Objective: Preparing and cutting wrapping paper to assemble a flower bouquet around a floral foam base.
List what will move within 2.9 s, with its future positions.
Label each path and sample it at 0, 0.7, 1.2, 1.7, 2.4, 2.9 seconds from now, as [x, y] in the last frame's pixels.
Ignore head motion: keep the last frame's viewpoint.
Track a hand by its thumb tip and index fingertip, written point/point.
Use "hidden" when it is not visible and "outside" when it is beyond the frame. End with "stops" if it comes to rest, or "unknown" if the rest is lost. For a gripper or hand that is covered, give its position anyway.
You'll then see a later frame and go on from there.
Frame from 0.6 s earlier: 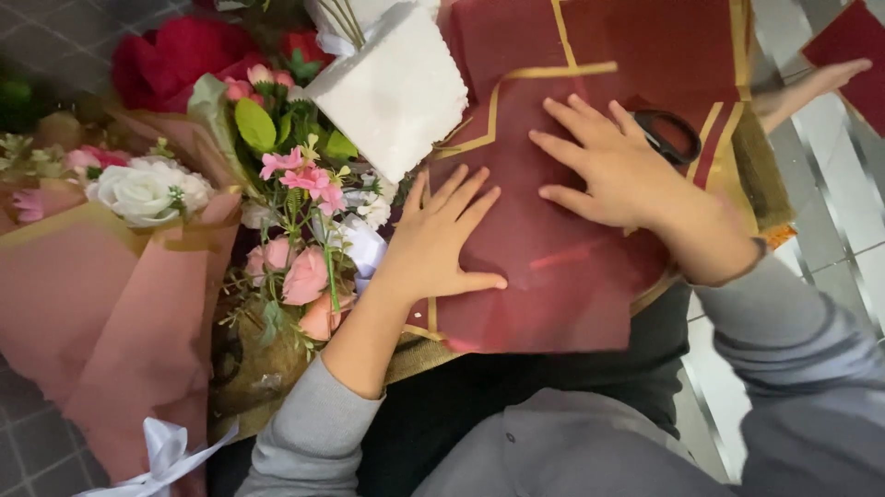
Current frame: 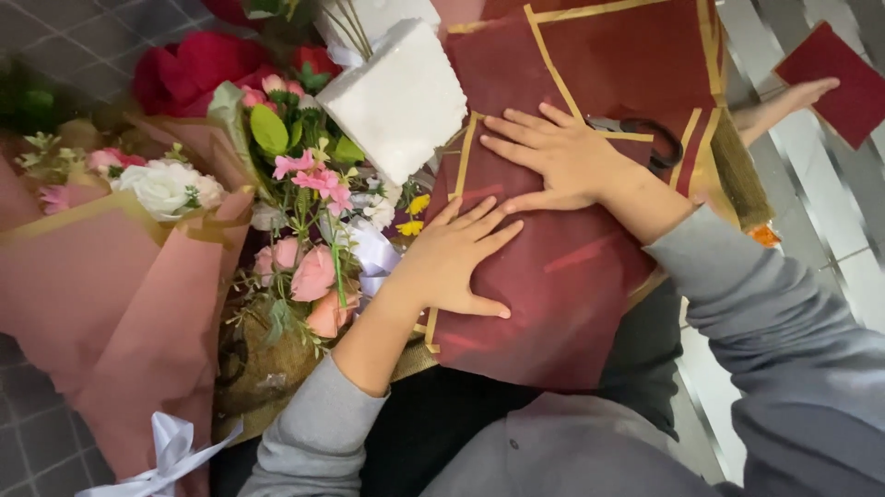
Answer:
maroon wrapping paper sheet with gold border: [539, 251] [542, 237] [545, 223] [573, 182] [563, 198] [563, 197]
left hand: [505, 321]/[522, 222] [518, 287]/[517, 202] [519, 274]/[505, 198] [512, 297]/[516, 233] [519, 287]/[507, 210] [521, 294]/[506, 193]
right hand: [511, 215]/[488, 144] [537, 260]/[528, 195] [545, 234]/[549, 166] [570, 203]/[564, 152] [546, 272]/[526, 221] [523, 245]/[512, 179]

